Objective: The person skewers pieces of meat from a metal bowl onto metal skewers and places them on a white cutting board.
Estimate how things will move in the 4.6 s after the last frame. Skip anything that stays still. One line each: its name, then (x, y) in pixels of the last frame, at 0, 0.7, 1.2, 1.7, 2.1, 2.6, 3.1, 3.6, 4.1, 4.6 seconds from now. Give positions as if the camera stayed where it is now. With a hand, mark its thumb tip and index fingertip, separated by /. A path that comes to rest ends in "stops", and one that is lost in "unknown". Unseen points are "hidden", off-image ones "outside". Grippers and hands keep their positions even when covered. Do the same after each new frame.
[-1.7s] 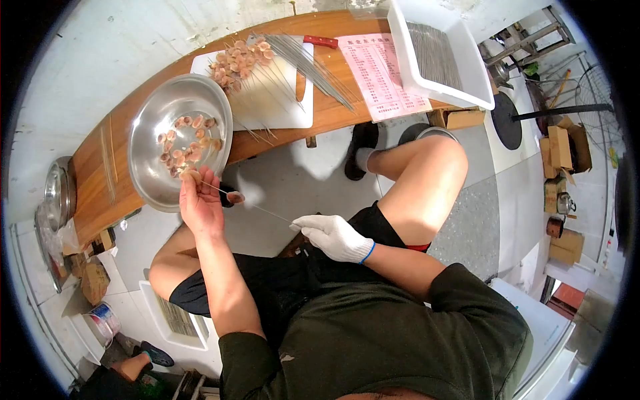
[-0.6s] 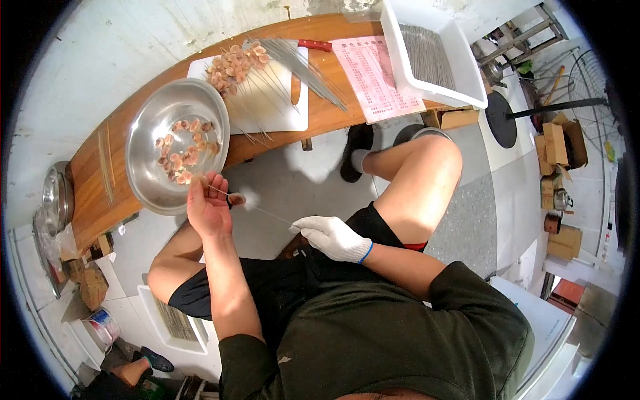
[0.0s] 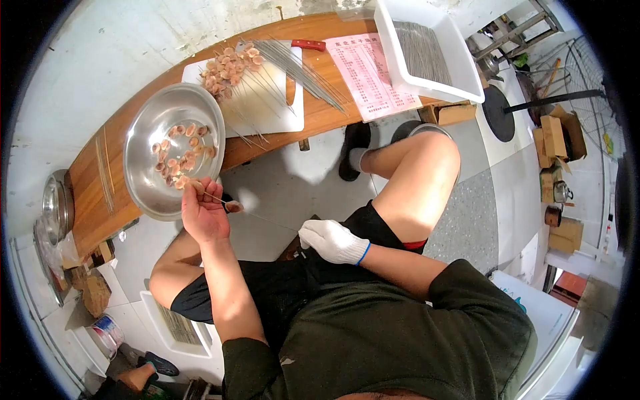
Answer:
metal skewer with meat: (250, 212) (254, 216) (257, 211) (261, 212) (260, 209) (257, 201) (260, 200) (263, 205) (264, 201) (264, 199)
round meat slice: (196, 187) (204, 190) (209, 190) (217, 188) (225, 189) (231, 184) (231, 182) (237, 189) (246, 190) (247, 189)
left hand: (186, 185)/(198, 189) (196, 189)/(206, 190) (202, 189)/(212, 188) (212, 190)/(222, 186) (220, 188)/(233, 186) (236, 186)/(239, 178) (220, 180)/(225, 172) (228, 183)/(239, 182) (240, 186)/(249, 183) (245, 185)/(250, 180)

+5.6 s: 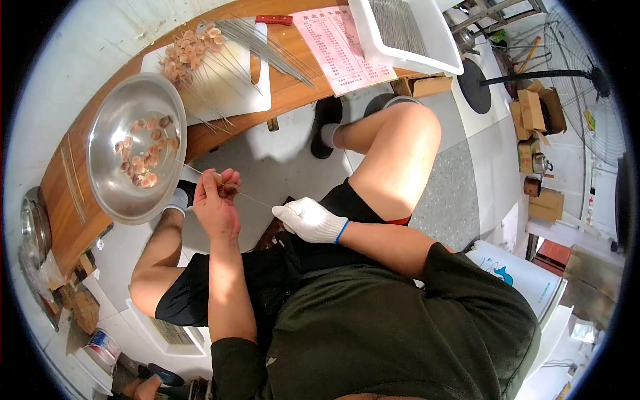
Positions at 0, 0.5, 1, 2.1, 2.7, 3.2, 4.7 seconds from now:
metal skewer with meat: (233, 189) (235, 187) (226, 174) (226, 170) (227, 171) (220, 180) (212, 203)
round meat slice: (215, 180) (219, 179) (218, 168) (217, 165) (218, 166) (210, 175) (203, 200)
small meat slice: hidden hidden hidden (131, 162) (106, 178) (104, 194) (144, 181)
left hand: (206, 175)/(214, 171) (212, 175)/(222, 171) (113, 175)/(116, 174) (129, 156)/(130, 158) (100, 176)/(104, 173) (99, 199)/(105, 187) (139, 187)/(148, 176)
right hand: (276, 210)/(291, 228) (274, 209)/(291, 226) (275, 203)/(289, 223) (274, 196)/(289, 217) (275, 195)/(288, 217) (270, 204)/(285, 223) (271, 214)/(286, 225)

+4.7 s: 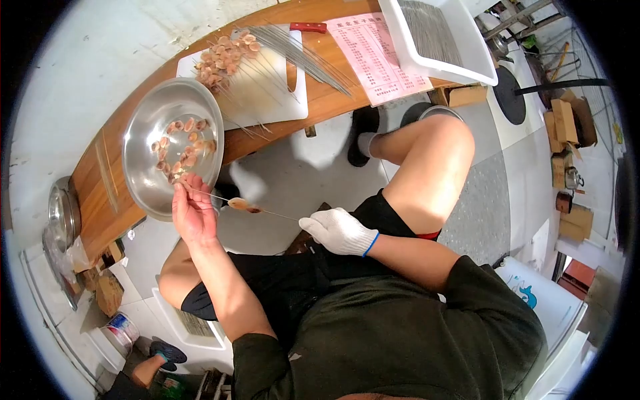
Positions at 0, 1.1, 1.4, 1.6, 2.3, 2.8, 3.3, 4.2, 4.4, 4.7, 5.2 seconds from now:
metal skewer with meat: (247, 207) (249, 206) (248, 205) (248, 207) (252, 207) (254, 204) (253, 201) (260, 202) stops
round meat slice: (238, 204) (240, 202) (240, 202) (241, 203) (243, 203) (245, 200) (244, 197) stops
small meat slice: (180, 182) (184, 179) (180, 180) (184, 181) (191, 181) (198, 182) (197, 180) (207, 179) (209, 179) (213, 178) (215, 178)
left hand: (175, 187)/(185, 177) (179, 186)/(186, 176) (176, 187)/(185, 177) (179, 187)/(185, 177) (187, 185)/(194, 177) (193, 184)/(203, 180) (192, 183)/(201, 175) (202, 183)/(209, 176) (204, 182)/(212, 175) (208, 182)/(216, 175) (209, 181)/(218, 175)

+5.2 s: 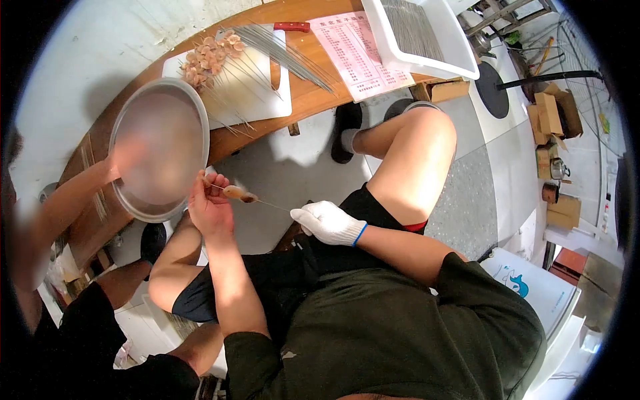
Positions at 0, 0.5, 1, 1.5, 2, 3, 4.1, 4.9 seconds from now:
metal skewer with meat: (245, 197) (244, 196) (242, 200) (247, 201) (252, 200) (257, 195) (242, 70) hidden
round meat slice: (233, 192) (228, 191) (226, 193) (233, 195) (237, 193) (242, 188) (223, 58) hidden
small meat slice: (201, 176) (200, 180) (191, 177) (199, 176) (209, 175) (226, 178) (211, 51) hidden
left hand: (195, 179)/(204, 173) (189, 176)/(198, 169) (182, 183)/(193, 169) (192, 179)/(202, 172) (201, 178)/(210, 171) (216, 174)/(226, 170) (178, 180)/(189, 168) (164, 183)/(172, 171)
right hand: (295, 214)/(308, 229) (295, 214)/(300, 221) (293, 216)/(303, 227) (295, 218)/(308, 234) (298, 220)/(311, 233) (300, 216)/(312, 231) (275, 102)/(278, 113) (303, 64)/(307, 65)

